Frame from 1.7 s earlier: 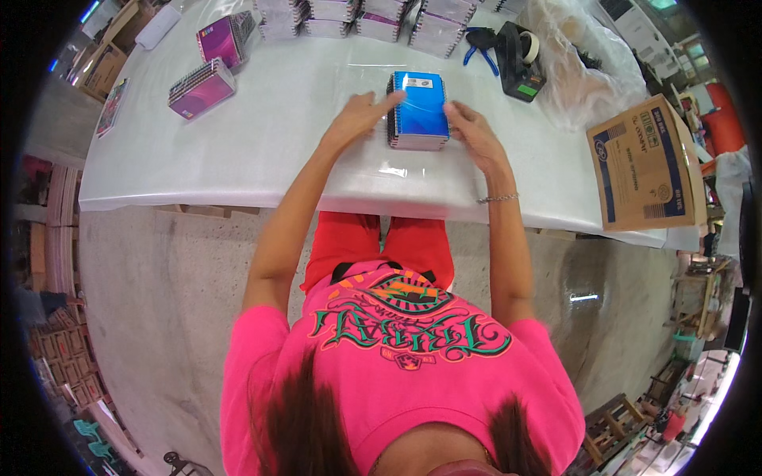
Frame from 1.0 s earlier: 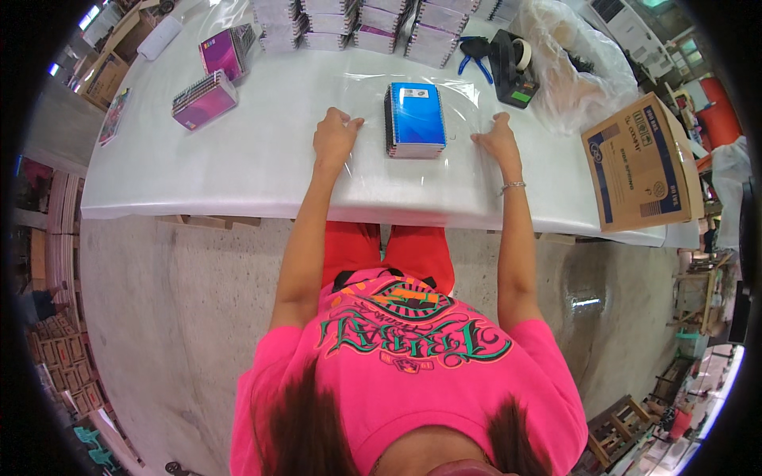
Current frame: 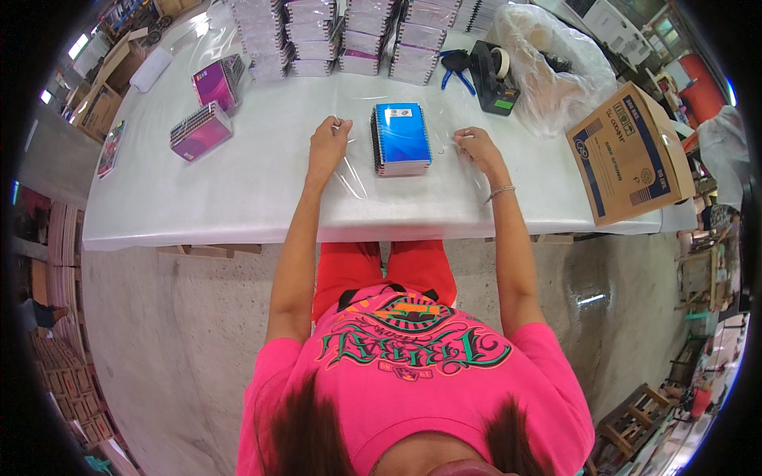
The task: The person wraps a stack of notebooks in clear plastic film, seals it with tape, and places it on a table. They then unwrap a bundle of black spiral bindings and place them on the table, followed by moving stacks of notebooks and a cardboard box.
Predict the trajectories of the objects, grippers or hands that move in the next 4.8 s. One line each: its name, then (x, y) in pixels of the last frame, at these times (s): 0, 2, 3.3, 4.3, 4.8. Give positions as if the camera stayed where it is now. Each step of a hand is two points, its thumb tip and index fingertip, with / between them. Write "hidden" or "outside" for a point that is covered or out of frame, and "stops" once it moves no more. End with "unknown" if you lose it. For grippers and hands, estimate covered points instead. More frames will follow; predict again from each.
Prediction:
left hand: (350, 120)/(342, 129) (403, 164)/(394, 118) (397, 143)/(392, 108) (397, 148)/(390, 122) (398, 149)/(389, 123)
right hand: (449, 139)/(455, 137) (406, 123)/(409, 127) (401, 153)/(397, 116) (517, 85)/(517, 89) (485, 111)/(488, 120)

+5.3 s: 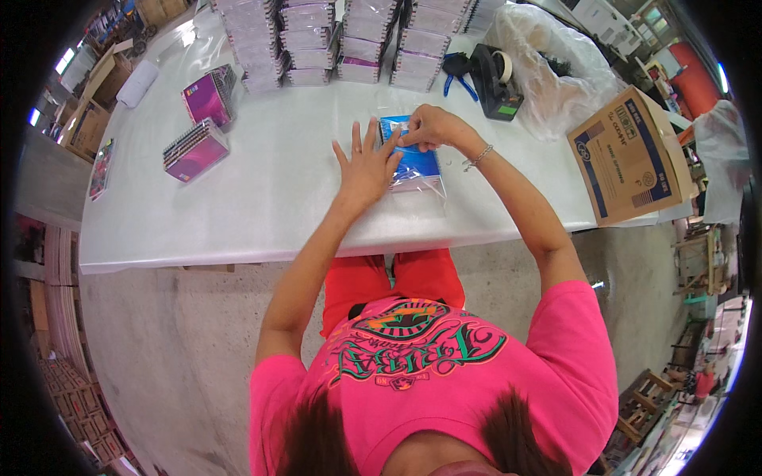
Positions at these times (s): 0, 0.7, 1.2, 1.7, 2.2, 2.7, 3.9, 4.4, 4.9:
left hand: (405, 161)/(395, 129) (417, 161)/(376, 101) (403, 145)/(408, 120) (420, 171)/(372, 130) (405, 155)/(400, 147) (403, 136)/(401, 128) (404, 163)/(409, 154) (406, 166)/(410, 163) (399, 170)/(411, 165)
right hand: (401, 146)/(421, 144) (424, 163)/(461, 101) (447, 132)/(452, 124) (433, 174)/(462, 128) (424, 151)/(422, 136) (422, 155)/(414, 121) (512, 82)/(513, 88) (527, 129)/(527, 133) (425, 156)/(428, 170)

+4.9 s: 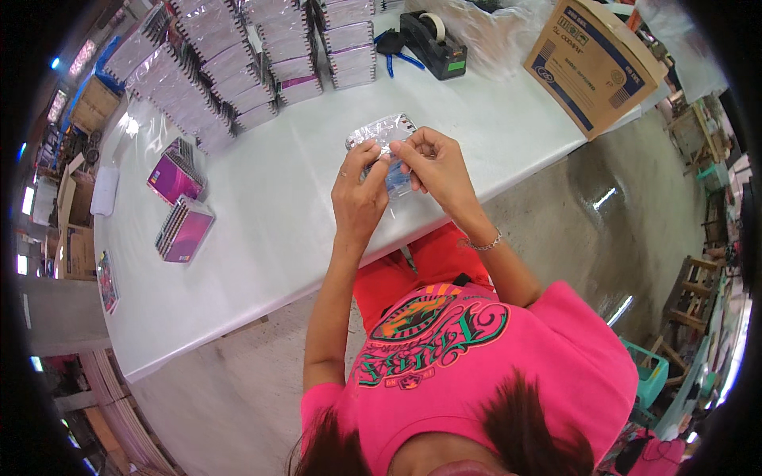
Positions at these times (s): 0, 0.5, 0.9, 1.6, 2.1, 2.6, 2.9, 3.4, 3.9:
left hand: (378, 168)/(386, 159) (386, 174)/(384, 130) (403, 163)/(394, 111) (402, 178)/(336, 138) (353, 114)/(346, 87) (305, 139)/(286, 107) (378, 176)/(336, 148) (370, 155)/(366, 144) (364, 127)/(353, 114)
right hand: (395, 145)/(404, 157) (391, 149)/(404, 161) (385, 203)/(400, 212) (393, 188)/(384, 120) (399, 85)/(396, 64) (430, 90)/(417, 62) (413, 179)/(412, 124) (389, 155)/(382, 142) (381, 129)/(371, 103)

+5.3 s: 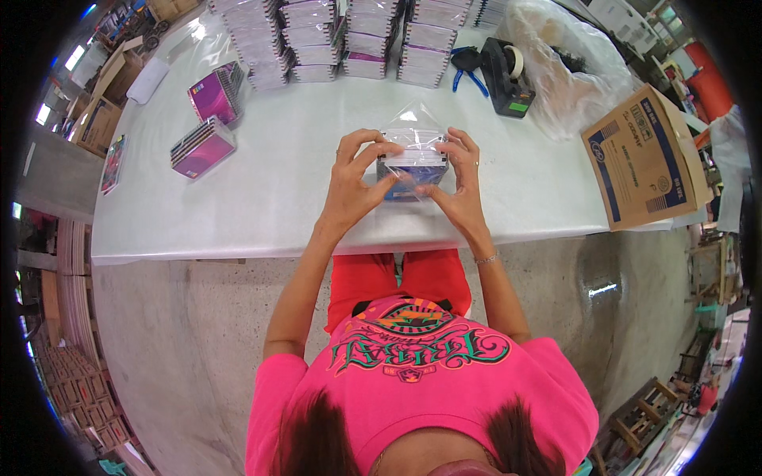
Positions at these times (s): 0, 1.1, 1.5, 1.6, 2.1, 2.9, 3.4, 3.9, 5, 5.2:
stack of spiral notebooks with blue and purple covers: (412, 165) (412, 165) (412, 164) (412, 167) (413, 167) (429, 154) (431, 155) (428, 154) (426, 159) (430, 153)
clear plastic film sheet: (412, 158) (412, 163) (412, 162) (412, 165) (413, 167) (429, 154) (431, 155) (428, 154) (426, 159) (430, 153)
left hand: (403, 175)/(397, 148) (410, 137)/(409, 130) (409, 152)/(410, 143) (408, 162)/(410, 150) (408, 170)/(409, 160) (430, 164)/(428, 160) (428, 163)/(425, 161) (427, 166)/(424, 165) (420, 182)/(427, 143) (434, 177)/(427, 137)
right hand: (418, 188)/(440, 145) (425, 141)/(420, 132) (424, 165)/(422, 147) (424, 166)/(422, 151) (528, 91)/(523, 88) (535, 81)/(537, 82) (544, 121)/(545, 125) (463, 140)/(465, 156) (435, 162)/(449, 179) (440, 177)/(455, 186)

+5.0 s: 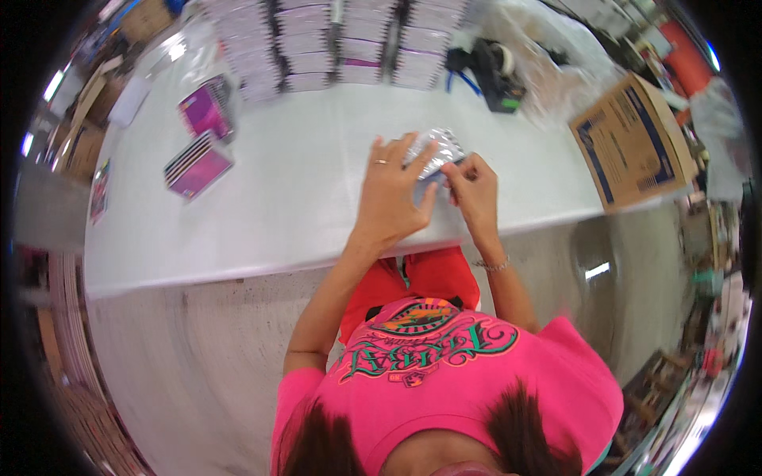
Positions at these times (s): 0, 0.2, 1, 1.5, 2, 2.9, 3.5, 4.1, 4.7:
stack of spiral notebooks with blue and purple covers: (433, 162) (439, 155) (268, 196) (260, 202) (260, 202) (260, 202) (260, 202) (209, 169) (173, 163)
clear plastic film sheet: (433, 162) (439, 155) (268, 196) (260, 202) (260, 202) (260, 202) (260, 202) (209, 169) (173, 163)
wrapped purple notebook bundle: (198, 164) (198, 164) (198, 164) (203, 159) (205, 129) (195, 79) (189, 77) stops
wrapped purple notebook bundle: (204, 113) (204, 113) (204, 113) (204, 113) (204, 113) (202, 94) stops
left hand: (432, 185)/(437, 145) (445, 178)/(435, 140) (273, 227)/(260, 185) (207, 171)/(189, 143) (198, 124)/(203, 121) (185, 80)/(190, 87) (184, 97)/(172, 115) (254, 178)/(197, 179) (193, 172)/(164, 175)
right hand: (442, 164)/(456, 180) (444, 178)/(459, 185) (435, 185)/(446, 190) (435, 184)/(445, 190) (245, 117)/(255, 94) (199, 84)/(200, 92) (290, 187)/(292, 161) (259, 178)/(253, 164) (339, 190)/(332, 187)

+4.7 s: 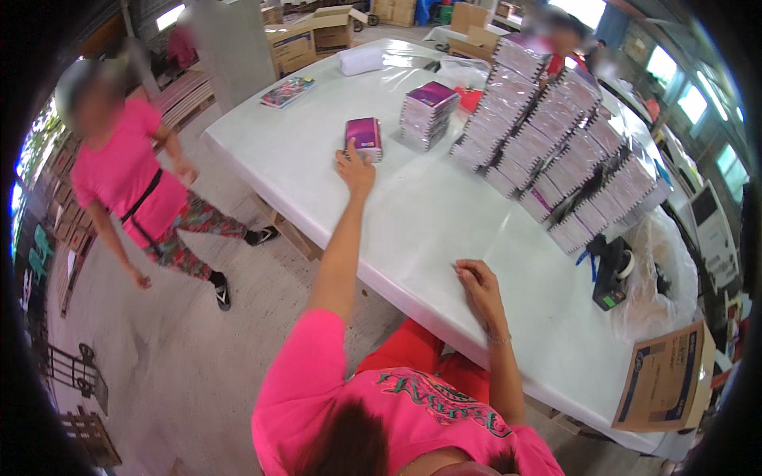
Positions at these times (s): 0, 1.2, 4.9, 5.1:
stack of spiral notebooks with blue and purple covers: (363, 138) (396, 128) stops
clear plastic film sheet: (363, 138) (396, 128) stops
blue-handled pliers: (592, 252) (592, 252) (586, 275) (588, 288)
left hand: (369, 159)/(350, 138) (389, 167)/(374, 144) (177, 310)/(176, 245) (375, 161)/(391, 158)
right hand: (465, 272)/(461, 266) (508, 310)/(505, 306) (582, 281)/(583, 275) (585, 297)/(587, 288)

